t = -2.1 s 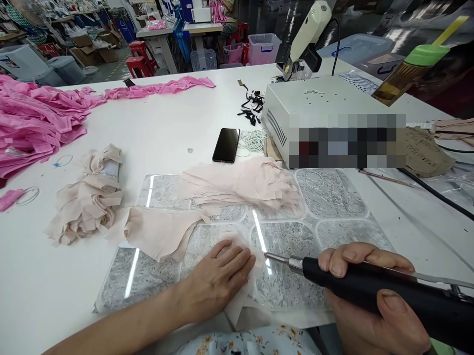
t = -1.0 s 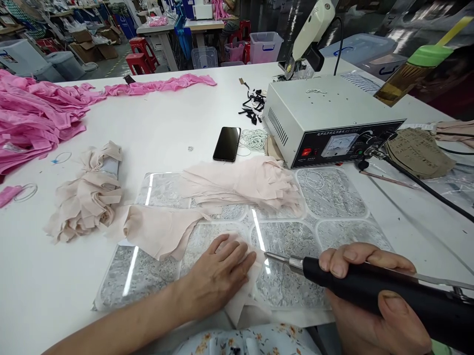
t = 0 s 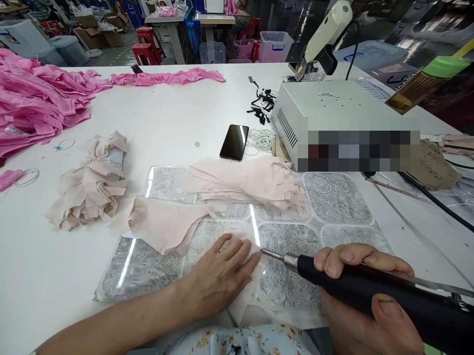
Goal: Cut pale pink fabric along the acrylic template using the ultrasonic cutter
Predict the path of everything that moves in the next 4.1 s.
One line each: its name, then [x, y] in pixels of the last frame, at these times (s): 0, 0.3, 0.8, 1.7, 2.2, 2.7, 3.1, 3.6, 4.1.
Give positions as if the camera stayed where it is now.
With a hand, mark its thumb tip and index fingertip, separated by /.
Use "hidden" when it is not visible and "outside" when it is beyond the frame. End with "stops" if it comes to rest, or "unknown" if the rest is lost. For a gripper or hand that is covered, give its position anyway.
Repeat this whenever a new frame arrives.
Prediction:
black handheld ultrasonic cutter: [387, 294] [382, 289] [382, 289] [384, 287] [393, 294] [391, 292] [395, 291] [388, 287] [361, 270]
right hand: [380, 292]/[372, 271] [373, 288]/[369, 268] [372, 287]/[367, 269] [378, 289]/[372, 268] [389, 293]/[377, 272] [390, 293]/[378, 269] [388, 288]/[378, 267] [384, 288]/[374, 264] [345, 262]/[341, 245]

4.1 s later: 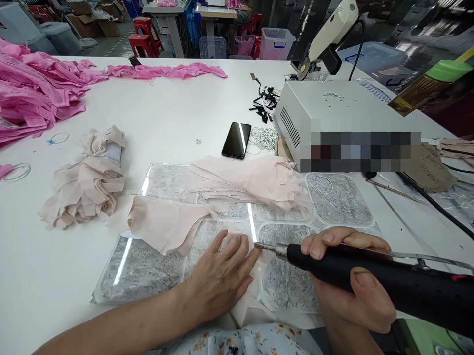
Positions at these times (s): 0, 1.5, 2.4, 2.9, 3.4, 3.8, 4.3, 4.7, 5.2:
black handheld ultrasonic cutter: [374, 275] [461, 323] [433, 293] [433, 285] [426, 310] [412, 307] outside [437, 299] outside
pale pink fabric piece: [247, 277] [261, 288] [264, 285] [264, 282] [258, 285] [266, 296] [268, 291] [256, 281] [260, 284]
left hand: [255, 272]/[261, 249] [265, 300]/[274, 284] [274, 317]/[282, 290] [262, 316]/[279, 307] [253, 287]/[263, 286] [256, 284]/[270, 286] [276, 322]/[277, 303] [264, 270]/[274, 250] [266, 276]/[278, 269]
right hand: [357, 266]/[353, 249] [425, 300]/[418, 279] [391, 269]/[388, 253] [407, 266]/[400, 248] [405, 288]/[395, 269] [385, 283]/[387, 264] [442, 304]/[441, 286] [399, 266]/[407, 252] outside/[453, 322]

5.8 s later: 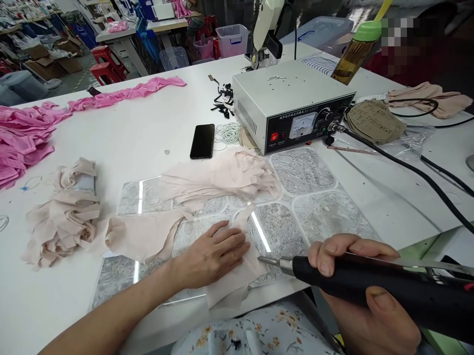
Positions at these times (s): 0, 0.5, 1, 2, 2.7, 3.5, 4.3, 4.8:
black handheld ultrasonic cutter: [385, 287] [379, 288] [378, 289] [342, 259] [366, 251] [389, 284] [383, 281] [381, 279]
pale pink fabric piece: [236, 266] [235, 269] [235, 268] [232, 267] [234, 276] [235, 269] stops
left hand: [240, 257]/[251, 247] [239, 258]/[248, 249] [238, 257]/[248, 250] [238, 257]/[248, 251] [242, 269]/[250, 261] [238, 256]/[251, 246] [235, 257]/[249, 250] [239, 258]/[250, 248]
right hand: [379, 288]/[363, 257] [377, 293]/[363, 262] [376, 295]/[360, 265] [336, 258]/[332, 240] [345, 240]/[344, 225] [366, 280]/[351, 255] [361, 278]/[349, 254] [365, 281]/[350, 256]

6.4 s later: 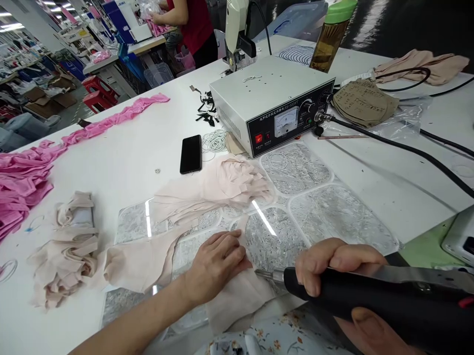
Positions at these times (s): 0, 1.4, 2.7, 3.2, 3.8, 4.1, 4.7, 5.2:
black handheld ultrasonic cutter: [378, 298] [375, 277] [333, 253] [333, 249] [332, 248] [331, 249] [334, 249] [339, 249]
left hand: [251, 260]/[245, 257] [249, 264]/[243, 259] [249, 266]/[240, 263] [248, 267]/[240, 262] [248, 267]/[238, 265] [249, 267]/[238, 264] stops
right hand: [358, 297]/[340, 275] [365, 272]/[357, 250] [328, 251]/[320, 228] [327, 250]/[319, 228] [324, 249]/[317, 227] [324, 248]/[316, 227] [322, 246]/[318, 226] [321, 244]/[319, 226]

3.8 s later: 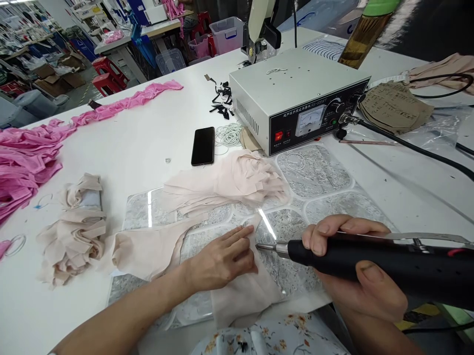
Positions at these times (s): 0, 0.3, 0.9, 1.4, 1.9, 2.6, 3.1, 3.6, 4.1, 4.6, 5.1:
black handheld ultrasonic cutter: [375, 260] [374, 261] [379, 261] [386, 263] [388, 268] [380, 271] [377, 273] [373, 274] [373, 261] [366, 255] [358, 248]
right hand: [365, 260]/[355, 235] [363, 259]/[355, 235] [362, 256]/[358, 235] [362, 254]/[361, 235] [377, 269]/[366, 242] [371, 274]/[356, 248] [368, 274]/[354, 249] [355, 271]/[346, 253] [353, 258]/[348, 243] [344, 250]/[343, 235] [330, 240]/[334, 227]

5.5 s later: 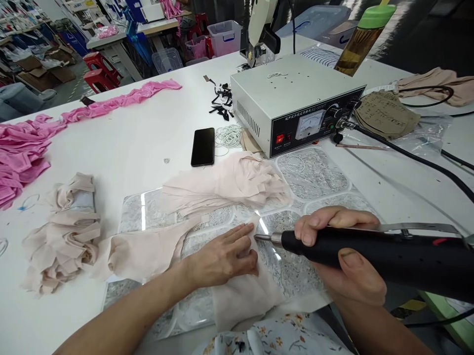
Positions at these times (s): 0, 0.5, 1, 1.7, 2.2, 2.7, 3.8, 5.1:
black handheld ultrasonic cutter: [367, 250] [362, 249] [366, 250] [374, 255] [411, 264] hidden [398, 305] hidden
pale pink fabric piece: [245, 283] [244, 283] [245, 282] [245, 282] [245, 286] [241, 296] [230, 300] [132, 271]
left hand: [260, 267]/[250, 261] [259, 266]/[250, 261] [259, 266]/[250, 260] [260, 267]/[250, 261] [253, 283]/[254, 263] [220, 295]/[223, 279] [215, 283]/[213, 290] [93, 290]/[106, 281]
right hand: [342, 246]/[342, 232] [339, 244]/[337, 230] [342, 246]/[339, 232] [357, 254]/[346, 240] [397, 256]/[384, 241] unknown

